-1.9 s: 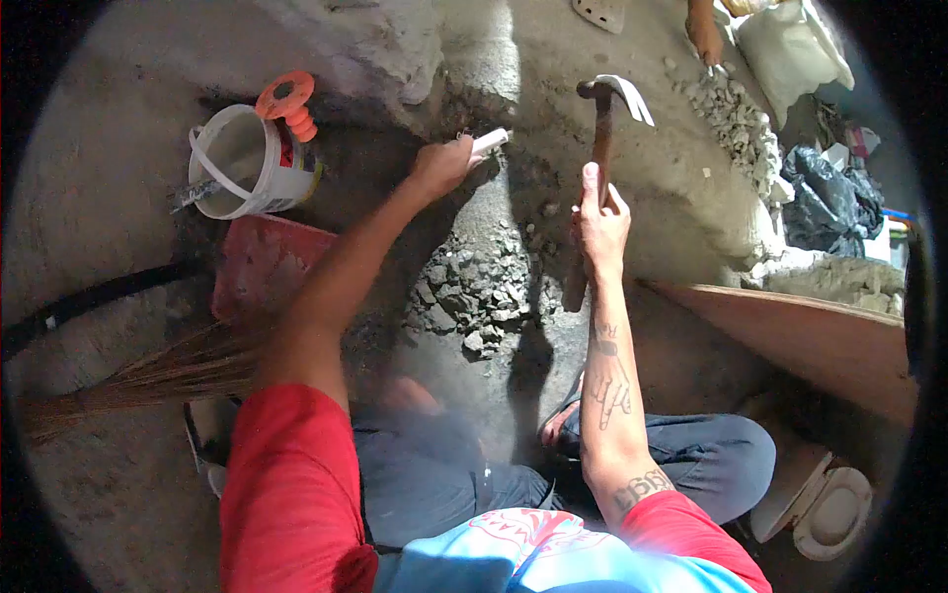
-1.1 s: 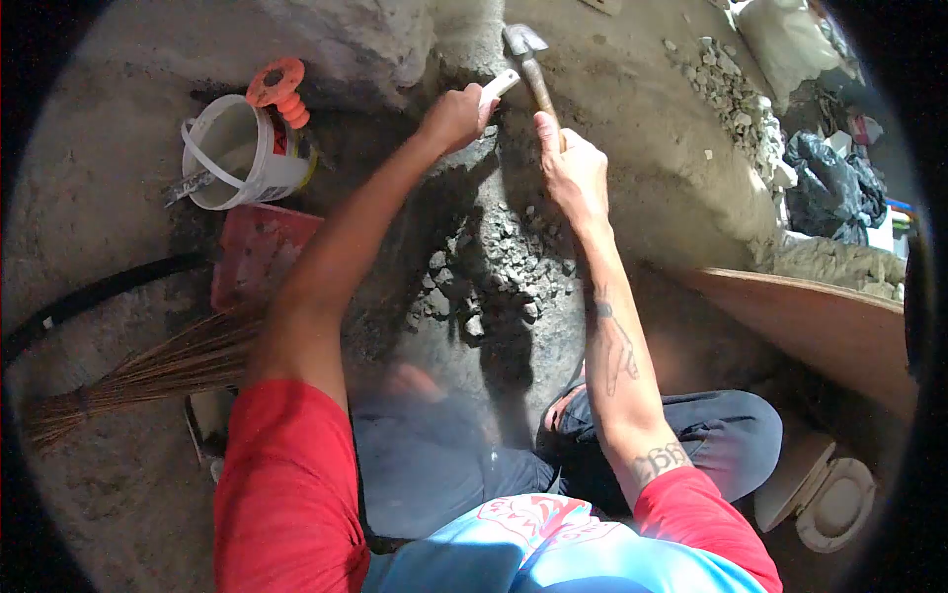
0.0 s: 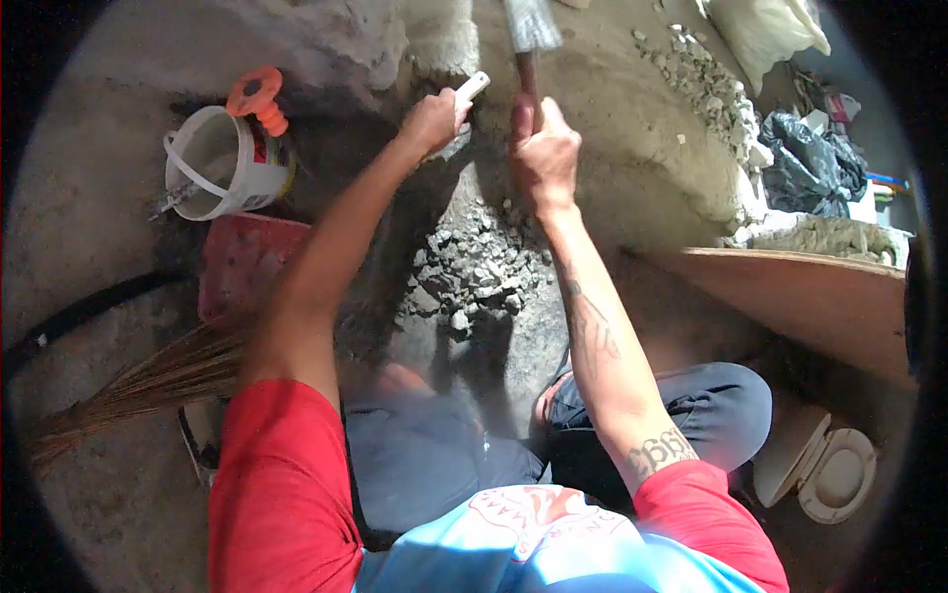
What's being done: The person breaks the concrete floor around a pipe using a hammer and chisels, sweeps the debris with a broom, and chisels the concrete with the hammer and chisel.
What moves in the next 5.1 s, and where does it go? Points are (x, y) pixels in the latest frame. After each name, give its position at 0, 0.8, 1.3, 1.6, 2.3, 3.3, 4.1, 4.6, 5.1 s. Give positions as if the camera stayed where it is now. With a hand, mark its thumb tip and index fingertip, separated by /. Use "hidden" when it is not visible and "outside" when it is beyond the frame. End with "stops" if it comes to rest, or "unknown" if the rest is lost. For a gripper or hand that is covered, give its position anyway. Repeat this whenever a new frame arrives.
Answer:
claw hammer with wooden handle: (527, 77) (566, 76) (493, 108) (556, 56) (509, 112) (563, 96) (557, 112) (550, 110) (520, 93)
white-handled scraper: (467, 93) (455, 88) (457, 111) (459, 95) (466, 96) (449, 114) (447, 97) (465, 81) (468, 82)
left hand: (468, 105)/(447, 104) (458, 94)/(437, 95) (459, 116)/(441, 111) (461, 103)/(442, 102) (466, 104)/(446, 99) (445, 122)/(432, 117) (452, 105)/(439, 115) (469, 86)/(446, 92) (472, 91)/(449, 90)
right hand: (518, 94)/(525, 108) (563, 97)/(553, 139) (493, 132)/(507, 152) (558, 79)/(542, 124) (504, 125)/(514, 153) (561, 115)/(562, 153) (547, 139)/(546, 164) (551, 134)/(544, 165) (520, 115)/(528, 151)

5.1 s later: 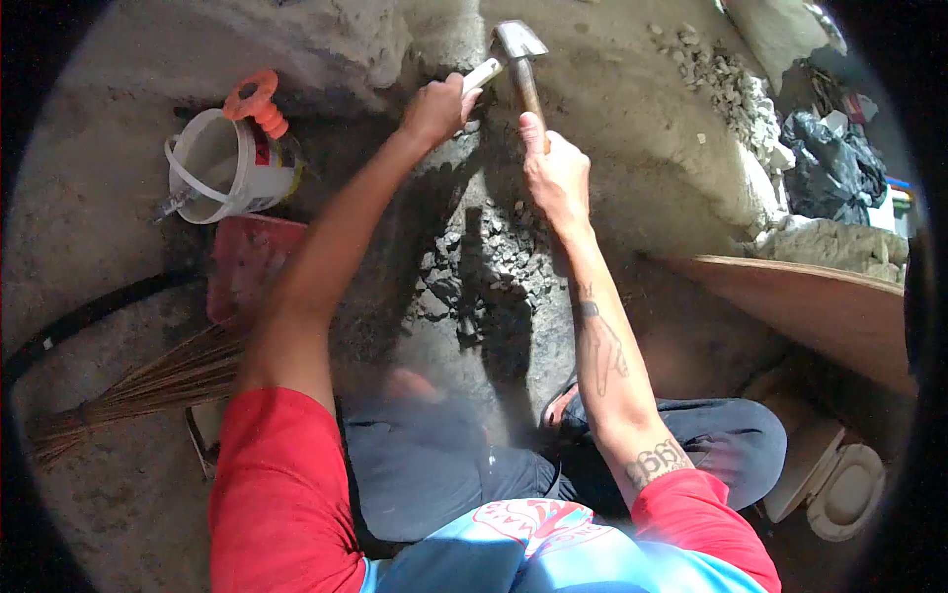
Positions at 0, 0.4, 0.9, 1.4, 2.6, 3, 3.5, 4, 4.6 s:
claw hammer with wooden handle: (527, 89) (523, 86) (556, 123) (567, 135) (558, 123) (570, 68) (536, 9) (450, 84) (437, 87)
white-handled scraper: (476, 79) (479, 83) (448, 92) (504, 124) (497, 105) (454, 91) (450, 92) (465, 93) (468, 97)
left hand: (480, 87)/(456, 87) (482, 93)/(458, 91) (446, 108)/(428, 102) (500, 137)/(486, 127) (491, 119)/(476, 114) (456, 93)/(467, 109) (451, 93)/(468, 108) (469, 93)/(470, 103) (476, 95)/(476, 110)
right hand: (527, 113)/(538, 151) (518, 106)/(519, 134) (545, 143)/(542, 169) (553, 157)/(543, 185) (553, 152)/(526, 174) (546, 91)/(552, 124) (539, 31)/(576, 58) (467, 94)/(493, 80) (457, 102)/(477, 85)

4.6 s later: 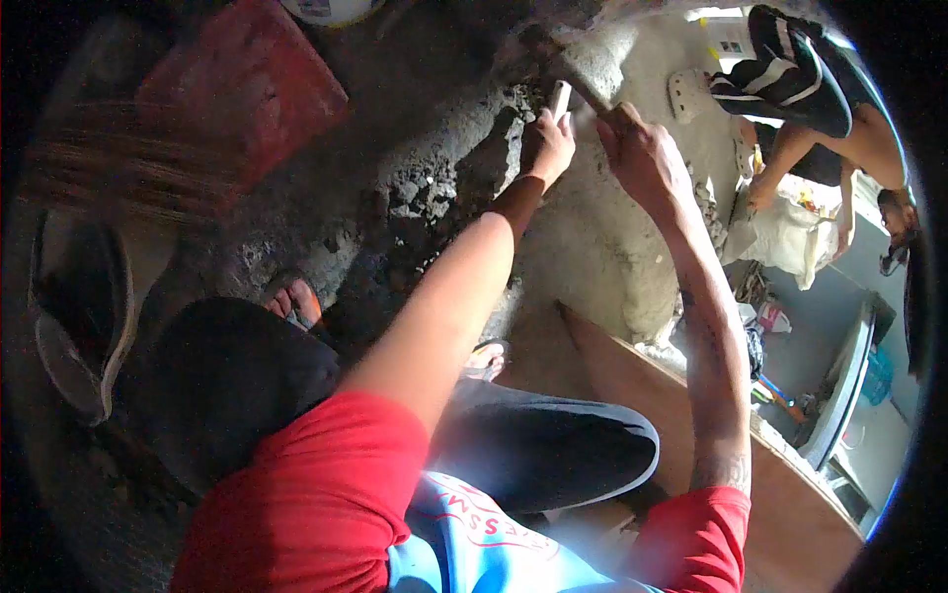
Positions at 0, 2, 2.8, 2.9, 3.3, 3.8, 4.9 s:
claw hammer with wooden handle: (592, 95) (594, 163) (626, 174) (596, 157) (615, 162) (639, 178) (625, 168)
white-handled scraper: (558, 102) (568, 125) (572, 124) (567, 124) (565, 121) (565, 121) (547, 82)
left hand: (567, 108)/(551, 114) (552, 139)/(550, 134) (560, 131)/(550, 124) (561, 128)/(551, 126) (562, 135)/(550, 126) (564, 129)/(550, 129) (546, 95)/(532, 94)
right hand: (597, 121)/(615, 125) (597, 184)/(569, 206) (618, 185)/(579, 199) (602, 175)/(571, 203) (601, 170)/(570, 201) (630, 184)/(585, 201) (621, 182)/(576, 199)

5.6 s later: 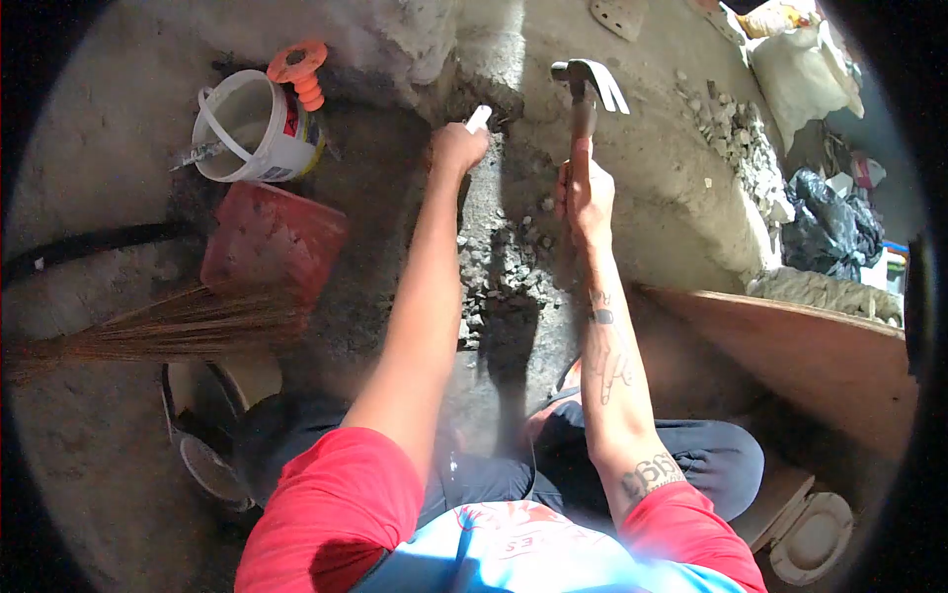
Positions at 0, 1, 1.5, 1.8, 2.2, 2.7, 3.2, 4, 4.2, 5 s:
claw hammer with wooden handle: (582, 125) (582, 132) (590, 98) (572, 110) (556, 116) (599, 80) (552, 143) (591, 113) (595, 87) (545, 131)
white-handled scraper: (476, 122) (497, 113) (508, 121) (509, 122) (506, 119) (511, 120) (503, 122) (481, 116) (509, 118) (488, 130)
left hand: (488, 125)/(471, 132) (508, 119)/(494, 130) (516, 133)/(495, 135) (513, 131)/(491, 135) (518, 127)/(492, 130) (517, 127)/(495, 132) (511, 133)/(490, 132) (494, 123)/(478, 132) (518, 126)/(498, 130) (493, 140)/(473, 138)
right hand: (582, 142)/(565, 177) (583, 146)/(566, 174) (594, 120)/(583, 163) (574, 127)/(572, 164) (551, 134)/(562, 156) (595, 108)/(589, 149) (554, 155)/(552, 175) (590, 131)/(571, 167) (590, 113)/(577, 146) (549, 142)/(548, 176)

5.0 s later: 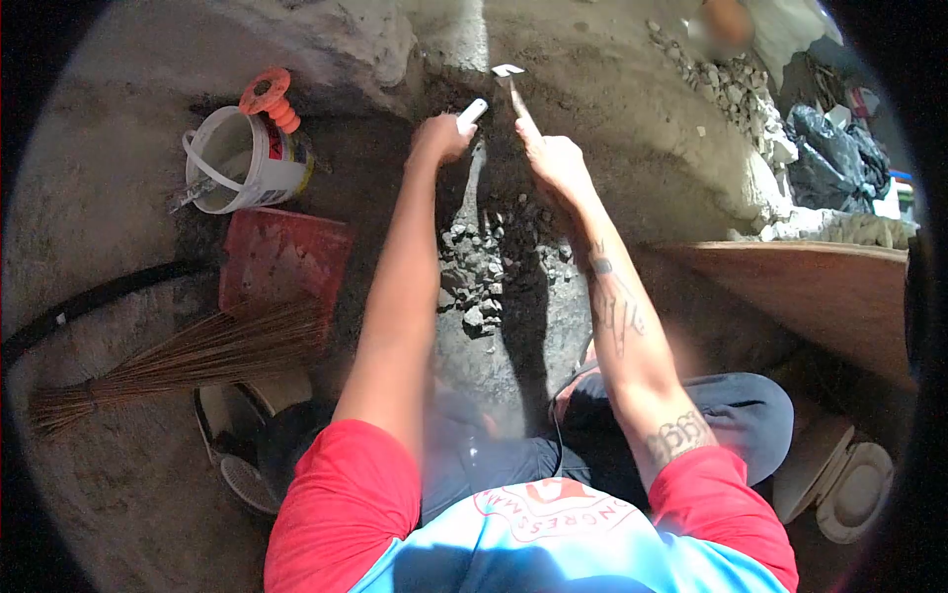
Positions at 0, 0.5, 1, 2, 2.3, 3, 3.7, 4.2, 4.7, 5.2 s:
claw hammer with wooden handle: (518, 107) (541, 78) (540, 96) (557, 144) (549, 145) (520, 147) (537, 148) (540, 147) (544, 148) (551, 136)
white-handled scraper: (468, 117) (439, 91) (470, 99) (447, 115) (469, 121) (463, 112) (465, 98) (459, 82) (499, 138) (409, 197)
left hand: (474, 126)/(455, 127) (456, 101)/(437, 111) (479, 108)/(457, 120) (449, 122)/(429, 130) (471, 126)/(445, 129) (463, 107)/(450, 120) (469, 96)/(445, 106) (464, 86)/(437, 97) (498, 150)/(474, 144) (408, 211)/(387, 206)
right hand: (523, 117)/(531, 151) (542, 93)/(548, 137) (541, 109)/(535, 154) (567, 149)/(535, 184) (556, 152)/(530, 195) (524, 154)/(504, 194) (538, 157)/(520, 197) (538, 157)/(523, 196) (545, 157)/(529, 195) (550, 142)/(530, 182)

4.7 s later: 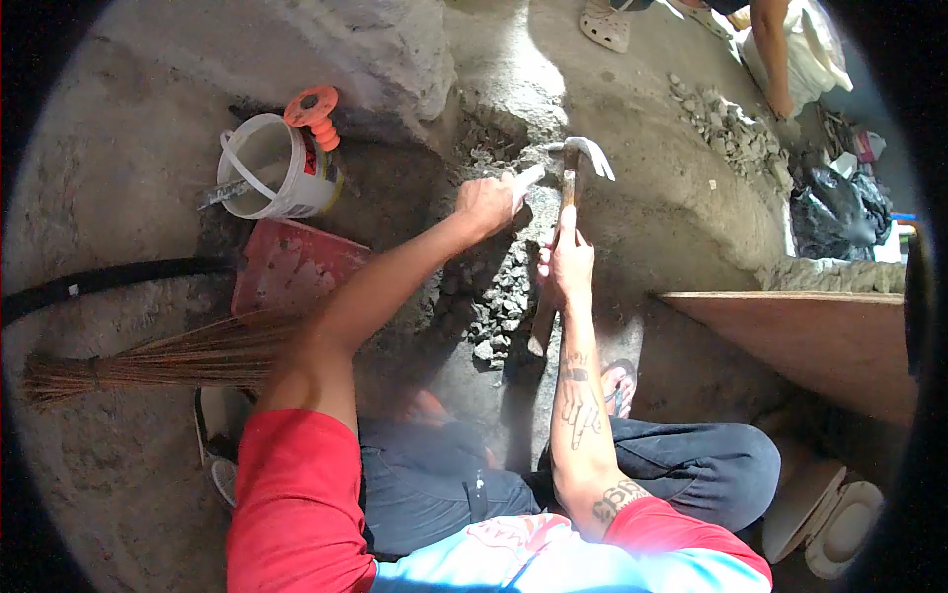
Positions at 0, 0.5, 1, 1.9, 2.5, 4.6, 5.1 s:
claw hammer with wooden handle: (569, 196) (577, 186) (592, 180) (637, 175) (651, 200) (753, 236) (716, 261)
white-handled scraper: (524, 181) (433, 230) (410, 190) (373, 216) stops
chisel with orange hand guard: (321, 127) (321, 127) (321, 127) (357, 136) (493, 103) (546, 153) (549, 156)
left hand: (523, 193)/(501, 185) (432, 243)/(413, 236) (396, 212)/(380, 196) (417, 98)/(397, 108) (522, 85)/(512, 74) (576, 151)/(564, 130) (567, 156)/(562, 140)
right hand: (570, 204)/(550, 239) (576, 191)/(553, 227) (592, 186)/(564, 218) (629, 184)/(600, 223) (643, 219)/(607, 245) (741, 260)/(670, 250) (676, 271)/(627, 265)

